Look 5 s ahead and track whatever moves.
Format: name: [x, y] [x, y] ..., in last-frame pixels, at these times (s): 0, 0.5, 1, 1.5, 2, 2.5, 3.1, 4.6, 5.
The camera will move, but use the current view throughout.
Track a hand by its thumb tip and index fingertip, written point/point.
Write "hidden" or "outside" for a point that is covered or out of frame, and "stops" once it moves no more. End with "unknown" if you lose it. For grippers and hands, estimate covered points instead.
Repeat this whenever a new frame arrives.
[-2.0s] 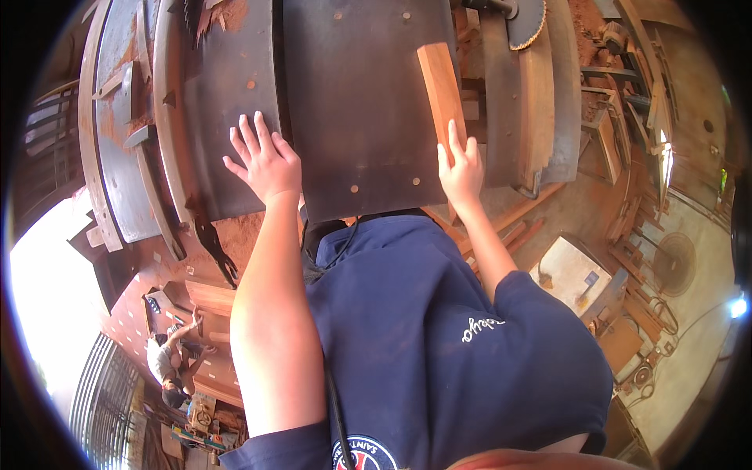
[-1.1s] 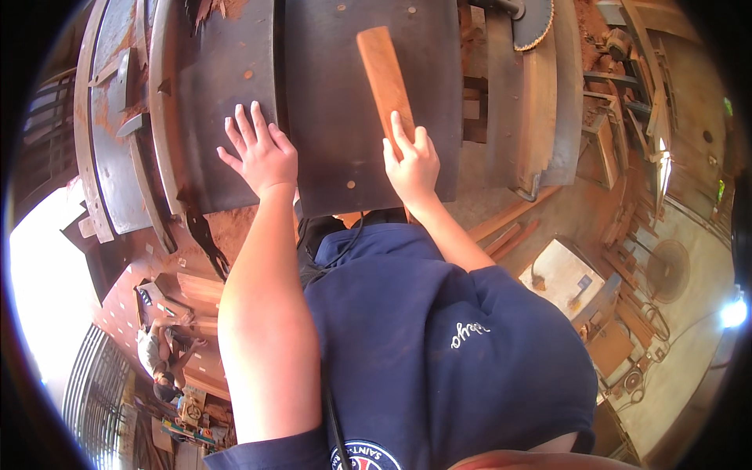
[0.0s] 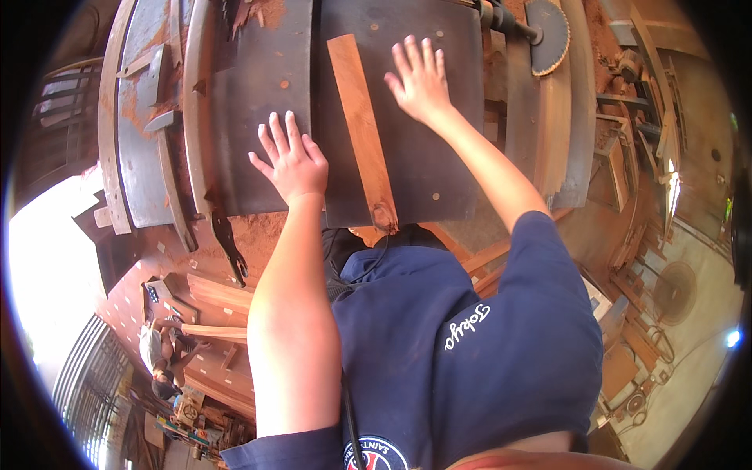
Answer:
short reddish-brown wooden plank: [364, 133] [364, 132] [374, 102] [439, 121] [435, 122] [422, 71] [438, 123] [398, 112] [425, 124]
right hand: [387, 77]/[397, 46] [352, 132]/[375, 99] [356, 104]/[384, 64] [426, 123]/[430, 86] [423, 128]/[414, 96] [407, 70]/[397, 42] [430, 133]/[414, 106] [388, 119]/[371, 92] [420, 136]/[399, 111]

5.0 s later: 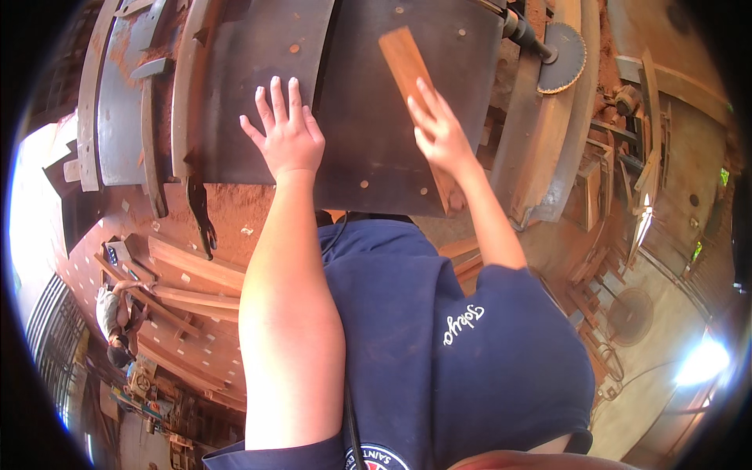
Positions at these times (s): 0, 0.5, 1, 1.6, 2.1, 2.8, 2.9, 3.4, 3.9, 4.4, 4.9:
short reddish-brown wooden plank: [428, 117] [402, 85] [417, 120] [396, 104] [401, 77] [398, 69] [395, 56] [383, 108] [427, 60] [418, 155] [450, 65]
right hand: [419, 128]/[405, 100] [390, 88]/[380, 59] [407, 131]/[391, 107] [387, 115]/[367, 85] [389, 81]/[367, 57] [378, 43]/[364, 16] [377, 35]/[364, 9] [370, 117]/[355, 97] [405, 43]/[392, 26] [422, 170]/[405, 162] [432, 56]/[419, 48]

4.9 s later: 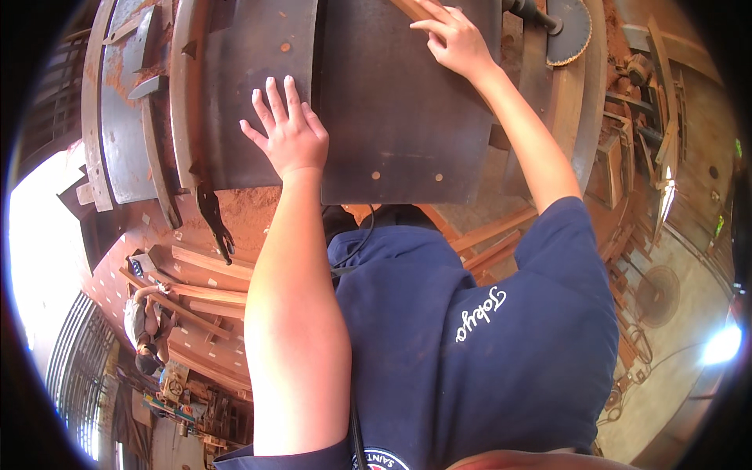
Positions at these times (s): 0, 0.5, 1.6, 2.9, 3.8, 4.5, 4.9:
short reddish-brown wooden plank: [451, 45] [412, 134] [418, 143] [427, 118] [432, 152] [448, 19] [433, 167]
right hand: [432, 38]/[416, 31] [425, 153]/[406, 146] [417, 151]/[395, 138] [427, 128]/[405, 109] [433, 165]/[416, 142] [419, 21]/outside [432, 182]/[414, 156]

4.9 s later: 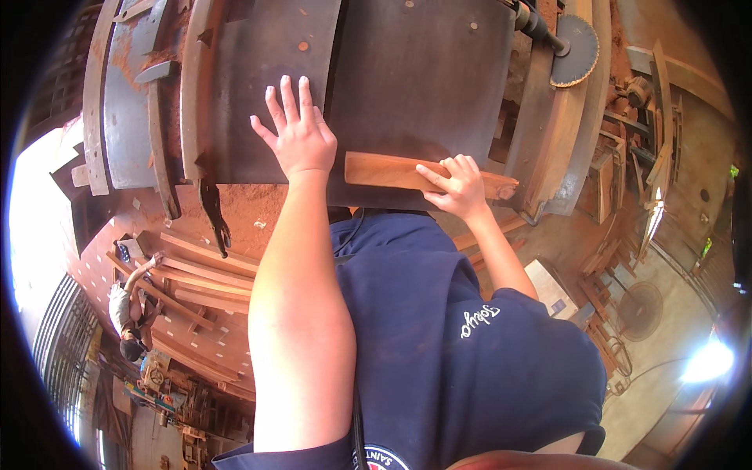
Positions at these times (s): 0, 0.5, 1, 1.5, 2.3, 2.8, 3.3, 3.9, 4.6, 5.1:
short reddish-brown wooden plank: [434, 175] [470, 27] [436, 187] [479, 30] [429, 177] [474, 25] [437, 170] [488, 31] [445, 144] [475, 55]
right hand: [430, 189]/[417, 164] [434, 11]/outside [431, 199]/[419, 175] [447, 25]/outside [426, 190]/[411, 165] [440, 14]/outside [436, 181]/[415, 158] [458, 26]/outside [445, 154]/[431, 125] [451, 59]/[462, 32]

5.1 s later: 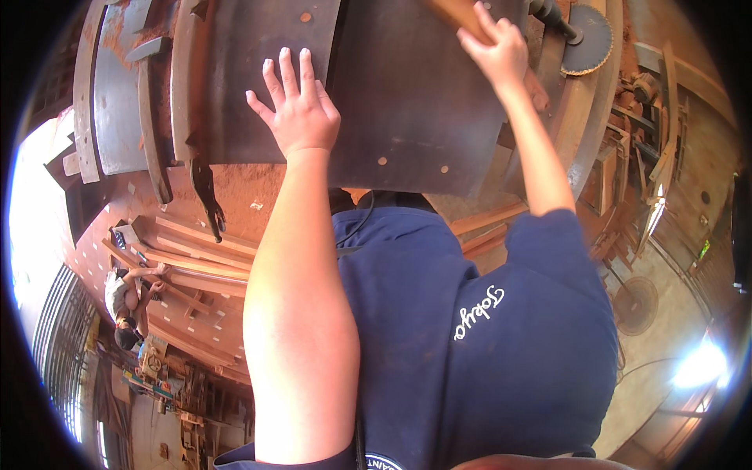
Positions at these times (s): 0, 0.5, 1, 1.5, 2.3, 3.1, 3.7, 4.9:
short reddish-brown wooden plank: [486, 35] [448, 137] [486, 24] [439, 159] [437, 124] [468, 47] [460, 30] outside
right hand: [461, 38]/[473, 11] [451, 150]/[428, 124] [458, 17]/outside [439, 173]/[427, 141] [430, 135]/[428, 104] [435, 50]/[442, 17] [433, 38]/[440, 6] outside

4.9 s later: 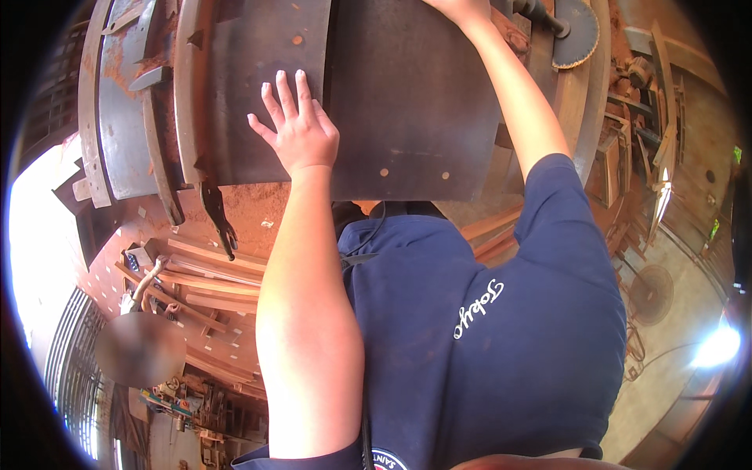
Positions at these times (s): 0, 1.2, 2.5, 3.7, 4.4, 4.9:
short reddish-brown wooden plank: [456, 2] [450, 31] [457, 129] [457, 115] [456, 135] [469, 109]
left hand: [312, 103]/[299, 73] [308, 106]/[295, 76] [303, 95]/[289, 69] [317, 95]/[290, 64] stops
right hand: outside [422, 26]/outside [443, 146]/[467, 124] [443, 134]/[464, 106] [440, 163]/[462, 143] [453, 132]/[476, 113]

